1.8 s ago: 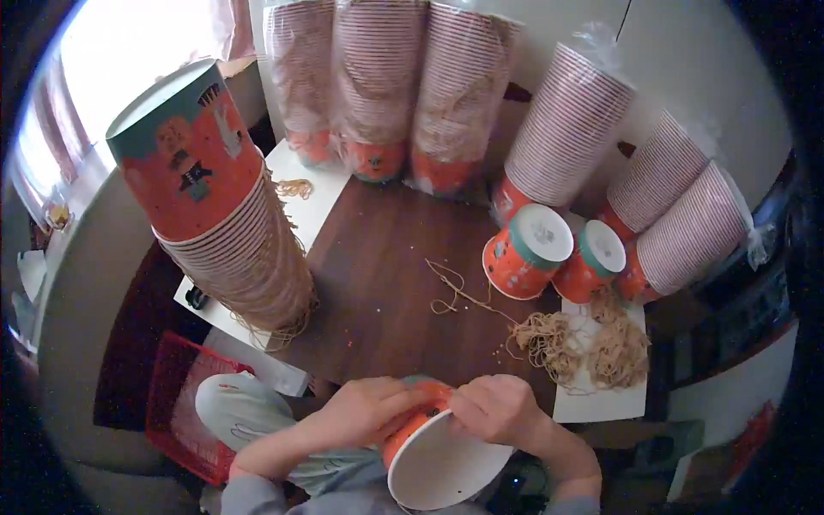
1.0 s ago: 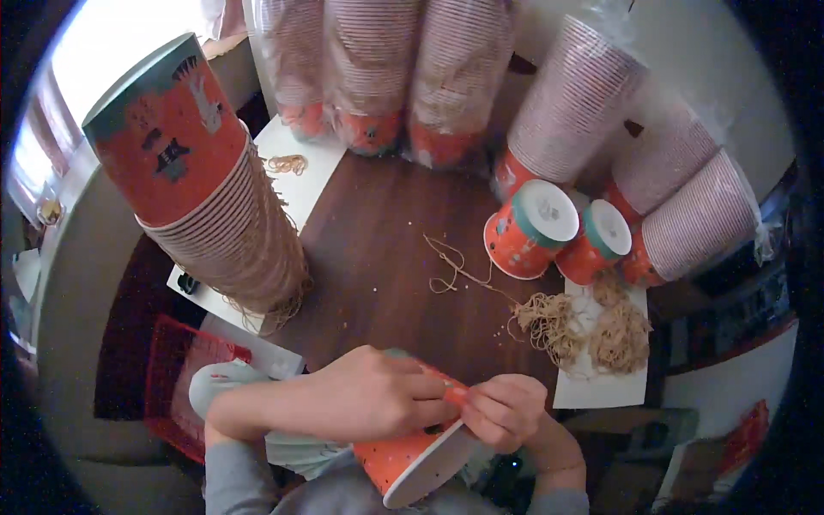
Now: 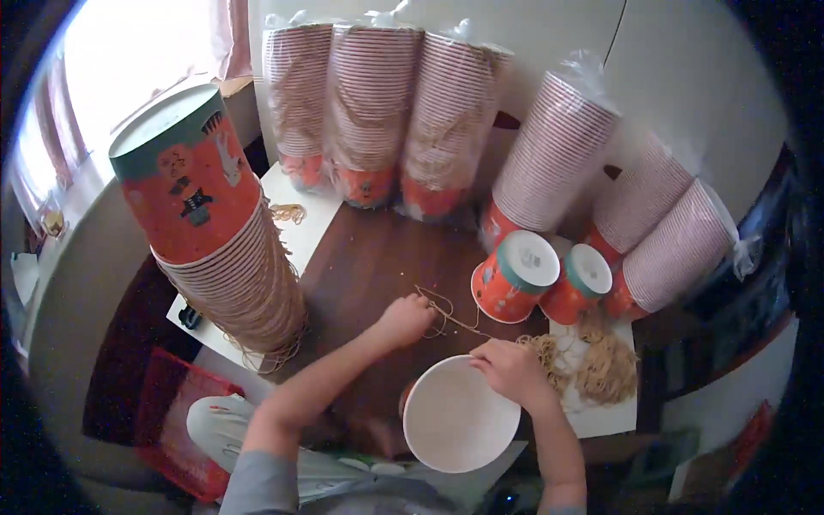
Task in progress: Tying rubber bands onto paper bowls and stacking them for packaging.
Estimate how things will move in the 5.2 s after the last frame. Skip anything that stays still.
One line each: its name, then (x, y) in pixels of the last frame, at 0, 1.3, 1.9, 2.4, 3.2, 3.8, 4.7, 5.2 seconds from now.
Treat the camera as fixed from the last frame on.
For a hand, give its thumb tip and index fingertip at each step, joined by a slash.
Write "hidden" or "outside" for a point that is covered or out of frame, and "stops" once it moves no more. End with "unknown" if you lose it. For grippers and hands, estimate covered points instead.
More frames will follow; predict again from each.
orange paper bowl with white interior: (458, 412) (448, 381) stops
tan twine string: (448, 318) (465, 312) (484, 332) (488, 345) (491, 355) (490, 357) (485, 349) (424, 359)
left hand: (418, 316)/(423, 309) (453, 300)/(448, 298) (398, 380)/(395, 347) (413, 361)/(413, 357) (398, 361)/(400, 350) (392, 367)/(401, 354) (382, 361)/(384, 353) (357, 329)/(360, 329)
right hand: (472, 361)/(478, 355) (471, 287)/(470, 284) (444, 352)/(447, 346) (426, 367)/(429, 359) (417, 365)/(417, 358) (413, 363)/(415, 357) (408, 368)/(412, 358) (427, 375)/(431, 361)

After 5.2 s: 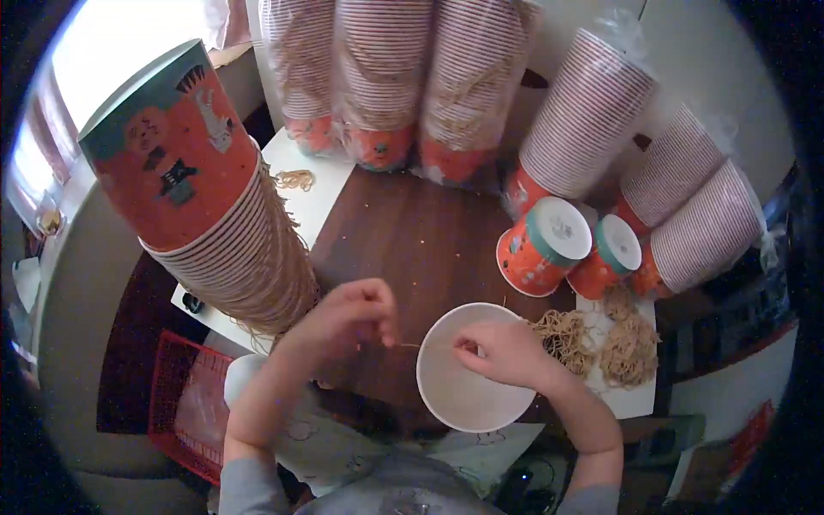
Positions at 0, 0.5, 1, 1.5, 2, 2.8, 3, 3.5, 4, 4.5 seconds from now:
tan twine string: (451, 345) (443, 326) (440, 338) (427, 352) (423, 338) (426, 335) (430, 339) stops
left hand: (377, 314)/(379, 314) (431, 342)/(430, 342) (428, 345)/(429, 347) (423, 334)/(421, 333) (420, 343)/(411, 318) (417, 338)/(405, 317) (418, 337)/(410, 320) (419, 356)/(421, 343) (416, 345)/(424, 334) (427, 343)/(427, 335)
right hand: (452, 359)/(456, 344) (442, 335)/(444, 325) (444, 346)/(441, 334) (428, 368)/(434, 361) (426, 347)/(424, 306) (427, 348)/(428, 331) (433, 349)/(437, 339) stops

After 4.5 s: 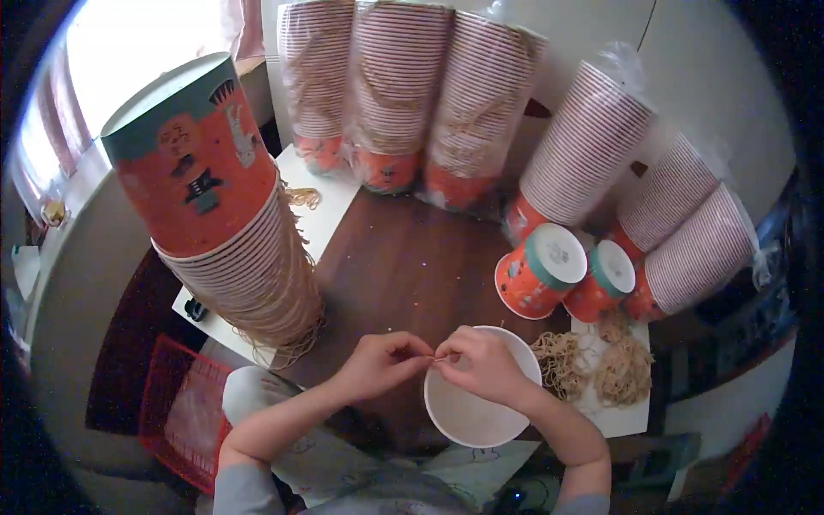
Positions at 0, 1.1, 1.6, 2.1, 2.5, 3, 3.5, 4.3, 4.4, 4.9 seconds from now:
orange paper bowl with white interior: (482, 386) (483, 386) (481, 385) (477, 383) (477, 387) (469, 386) (467, 385) (446, 385) (447, 384) (465, 385)
tan twine string: (436, 358) (435, 362) (435, 359) (435, 360) (438, 364) (439, 360) (437, 360) (413, 358) (419, 358) (438, 360)
left hand: (429, 361)/(429, 353) (426, 358)/(431, 363) (430, 366)/(429, 360) (427, 359)/(423, 357) (430, 374)/(431, 369) (429, 360)/(432, 358) (428, 357)/(430, 357) (418, 363)/(418, 356) (414, 361)/(414, 355) (425, 365)/(427, 353)
right hand: (440, 364)/(445, 357) (437, 369)/(440, 362) (445, 358)/(446, 353) (448, 364)/(446, 357) (448, 364)/(447, 356) (444, 364)/(446, 357) (446, 366)/(447, 358) (437, 373)/(429, 362) (433, 376)/(423, 363) (443, 363)/(443, 355)

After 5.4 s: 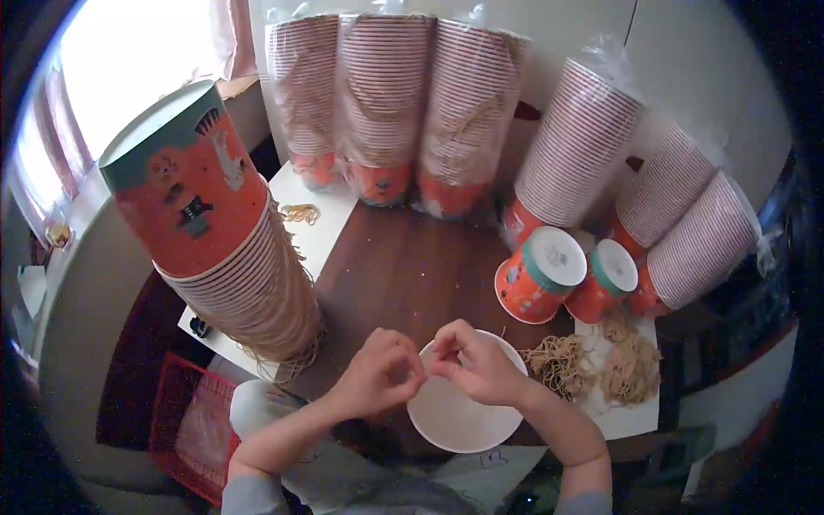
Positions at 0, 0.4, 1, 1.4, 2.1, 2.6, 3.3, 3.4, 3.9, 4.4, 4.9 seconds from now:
orange paper bowl with white interior: (466, 390) (464, 390) (465, 384) (460, 383) (455, 394) (427, 377) (415, 362) (422, 365) stops
tan twine string: (427, 372) (428, 362) (421, 357) (419, 354) (524, 334) (546, 328) (525, 343) (518, 352) (564, 350) (537, 356) (527, 352)
left hand: (420, 380)/(416, 372) (412, 377)/(407, 367) (409, 376)/(408, 363) (405, 367)/(404, 362) (407, 364)/(403, 358) (385, 335)/(380, 326) (393, 307)/(392, 290) (439, 321)/(444, 293) (559, 349)/(547, 346) (540, 357)/(529, 353) (520, 368)/(511, 355)
right hand: (431, 372)/(434, 353) (434, 352)/(445, 336) (427, 350)/(434, 338) (427, 346)/(436, 340) (587, 316)/(582, 304) (655, 320)/(656, 309) (621, 356)/(613, 355) (618, 358)/(611, 355) (580, 359)/(574, 353) (537, 373)/(534, 366) (522, 370)/(521, 365)

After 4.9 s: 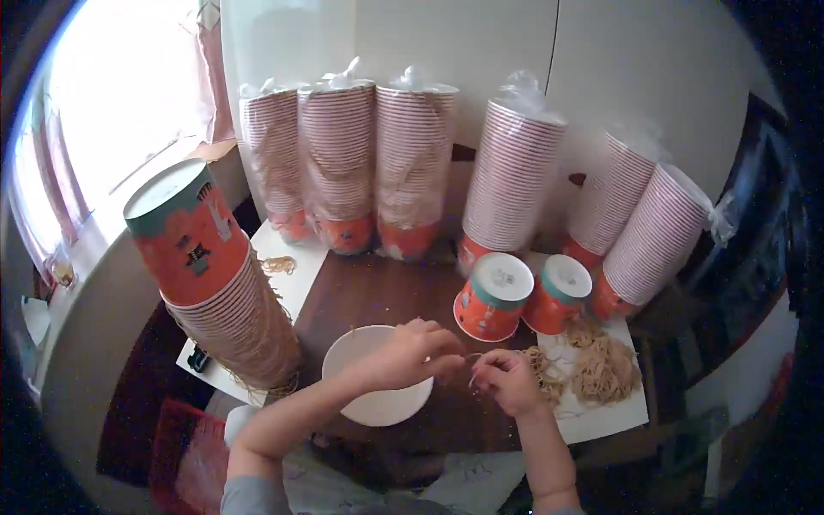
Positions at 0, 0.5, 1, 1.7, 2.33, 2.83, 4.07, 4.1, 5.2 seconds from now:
orange paper bowl with white interior: (377, 375) (391, 370) (438, 371) (440, 371) (440, 370) (435, 390) (436, 399) stops
tan twine string: (470, 358) (459, 373) (472, 356) (475, 358) (479, 364) (485, 415) (486, 444) (487, 444) (477, 404)
left hand: (460, 369)/(454, 361) (388, 427)/(389, 416) (413, 402)/(413, 382) (409, 391)/(409, 384) (386, 396)/(367, 391) (391, 432)/(386, 432) (383, 444)/(387, 433) (383, 443)/(387, 433) (396, 450)/(394, 440)
right hand: (471, 375)/(470, 371) (475, 363)/(476, 357) (437, 392)/(439, 382) (415, 397)/(413, 370) (428, 406)/(431, 402) (420, 444)/(420, 440) (400, 447)/(403, 431) (401, 447)/(403, 432) (402, 444)/(403, 439)

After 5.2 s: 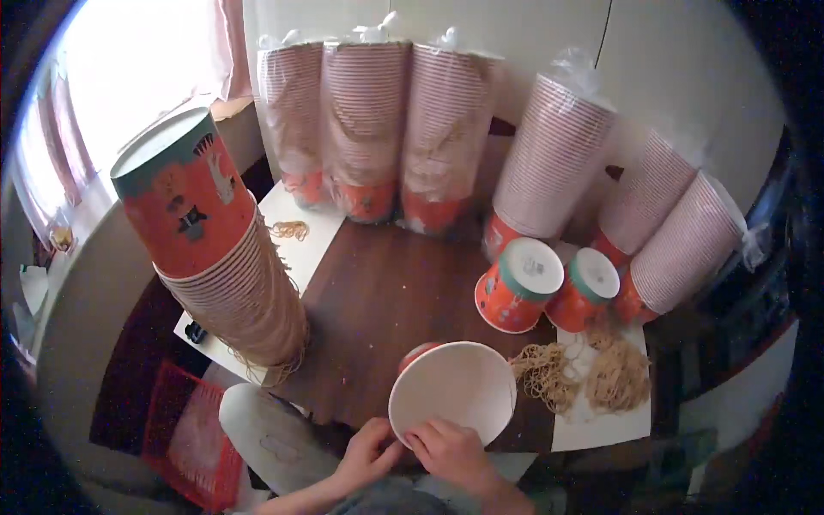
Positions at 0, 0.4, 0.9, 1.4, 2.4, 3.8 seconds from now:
tan twine string: (496, 402) (485, 375) (441, 398) (467, 375) (451, 391) (469, 379)
left hand: (403, 442)/(402, 431) (404, 430)/(400, 420) (367, 429)/(366, 429) (400, 415)/(403, 403) (394, 415)/(393, 412) (394, 423)/(391, 414)
right hand: (411, 437)/(413, 432) (412, 422)/(416, 415) (438, 420)/(436, 405) (425, 414)/(421, 404) (417, 440)/(419, 432) (412, 423)/(413, 407)

